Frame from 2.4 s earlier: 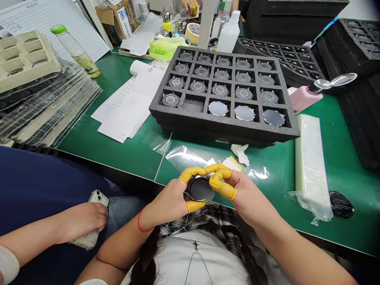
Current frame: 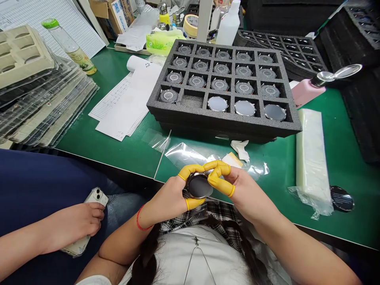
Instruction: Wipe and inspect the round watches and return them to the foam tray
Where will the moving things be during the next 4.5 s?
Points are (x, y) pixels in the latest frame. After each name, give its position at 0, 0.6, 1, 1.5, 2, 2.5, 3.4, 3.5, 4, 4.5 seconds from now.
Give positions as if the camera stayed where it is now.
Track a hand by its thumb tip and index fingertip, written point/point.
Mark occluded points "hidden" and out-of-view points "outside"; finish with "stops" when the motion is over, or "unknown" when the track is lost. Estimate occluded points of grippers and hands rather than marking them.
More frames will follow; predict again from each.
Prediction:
round black watch: (198, 186) (198, 187) (197, 187) (197, 187) (197, 187) (197, 188) (199, 189) (200, 187) (208, 190) (206, 190)
clear plastic backing sheet: hidden hidden hidden hidden hidden hidden (206, 213) (206, 213) (211, 223) (210, 223)
left hand: (204, 198)/(202, 172) (204, 197)/(204, 172) (202, 198)/(202, 172) (203, 199)/(201, 173) (203, 200)/(200, 173) (202, 200)/(202, 174) (206, 201)/(205, 174) (207, 200)/(205, 173) (212, 200)/(214, 175) (210, 201)/(213, 176)
right hand: (205, 178)/(211, 185) (204, 178)/(208, 183) (203, 178)/(208, 184) (203, 179)/(208, 186) (204, 180)/(207, 185) (203, 182)/(206, 183) (197, 179)/(202, 191) (202, 173)/(204, 190) (202, 179)/(197, 182) (201, 179)/(197, 182)

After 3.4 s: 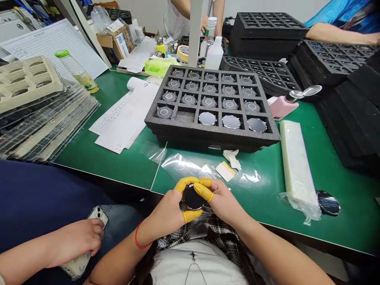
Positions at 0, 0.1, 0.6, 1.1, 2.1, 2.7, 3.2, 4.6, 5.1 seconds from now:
round black watch: (194, 197) (194, 196) (202, 198) (200, 199) (196, 194) (207, 102) (188, 110) (184, 115) (184, 115)
clear plastic backing sheet: (201, 222) (201, 222) (206, 231) (205, 232) (203, 223) (139, 161) hidden hidden hidden
left hand: (201, 209)/(199, 183) (202, 209)/(199, 182) (207, 209)/(207, 183) (205, 209)/(206, 184) (202, 208)/(201, 182) (118, 153)/(106, 149) (116, 155)/(101, 148) (163, 114)/(163, 107) (168, 115)/(165, 110)
right hand: (191, 188)/(196, 199) (195, 182)/(199, 199) (195, 188)/(192, 190) (195, 188)/(192, 191) (197, 190)/(192, 193) (209, 95)/(209, 93) (187, 106)/(187, 103) unknown

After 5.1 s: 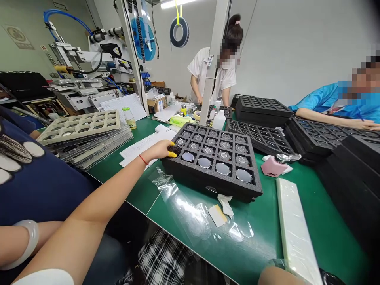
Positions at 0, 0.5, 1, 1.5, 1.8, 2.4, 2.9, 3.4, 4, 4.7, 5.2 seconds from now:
round black watch: (175, 150) (179, 189) (184, 208) (181, 216) (181, 218) (185, 211) (185, 211) (183, 210) (185, 212) (185, 211) (185, 209)
small white wiping cloth: (226, 205) (226, 205) (226, 205) (226, 205) (226, 205) (219, 201) (183, 212) (179, 211) (200, 208) (192, 219) (191, 229)
left hand: (177, 155)/(176, 151) (172, 186)/(176, 187) (188, 219)/(189, 193) (186, 227)/(194, 214) (188, 228)/(195, 214) (185, 220)/(188, 200) (185, 221)/(189, 202) (186, 221)/(190, 202) (186, 222)/(190, 204) (187, 220)/(189, 203) (188, 219)/(189, 201)

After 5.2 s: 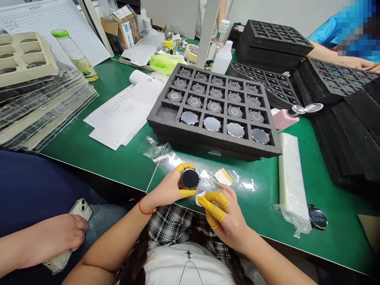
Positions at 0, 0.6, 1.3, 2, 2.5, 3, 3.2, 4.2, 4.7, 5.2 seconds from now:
round black watch: (189, 179) (187, 177) (187, 176) (186, 174) hidden hidden hidden (146, 227) (139, 191) (224, 161)
small white wiping cloth: (200, 198) (231, 178) stops
clear plastic backing sheet: hidden hidden hidden hidden hidden hidden hidden hidden (282, 204) (224, 187)
left hand: (197, 191)/(195, 172) (197, 188)/(189, 166) (199, 188)/(189, 165) (200, 188)/(187, 162) unknown
right hand: (210, 206)/(197, 202) (312, 191)/(310, 185) (327, 220)/(318, 213) (324, 231)/(317, 222) (298, 223)/(290, 217) (301, 223)/(287, 219) (303, 223)/(290, 220) unknown

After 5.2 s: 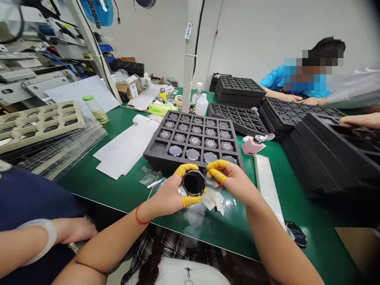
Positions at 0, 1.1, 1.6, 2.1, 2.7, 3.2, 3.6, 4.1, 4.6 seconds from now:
round black watch: (194, 183) (158, 195) (180, 211) (180, 207) (176, 201) (176, 203) (178, 205) (184, 214) (185, 216)
small white wiping cloth: (215, 200) (215, 196) (189, 207) (187, 221) (210, 190) stops
clear plastic backing sheet: (199, 204) (159, 231) (180, 240) (181, 237) (183, 232) (183, 234) (183, 241) (195, 239) (196, 242)
left hand: (202, 198)/(199, 171) (161, 212)/(169, 185) (186, 224)/(184, 200) (187, 219)/(184, 197) (186, 214)/(180, 194) (185, 215)/(181, 196) (185, 217)/(181, 196) (192, 224)/(191, 203) (191, 227)/(192, 205)
right hand: (209, 172)/(205, 170) (215, 197)/(211, 192) (197, 214)/(186, 210) (197, 224)/(187, 221) (190, 221)/(188, 202) (189, 220)/(184, 218) (200, 218)/(200, 222) (188, 205)/(192, 211) (189, 207)/(193, 212)

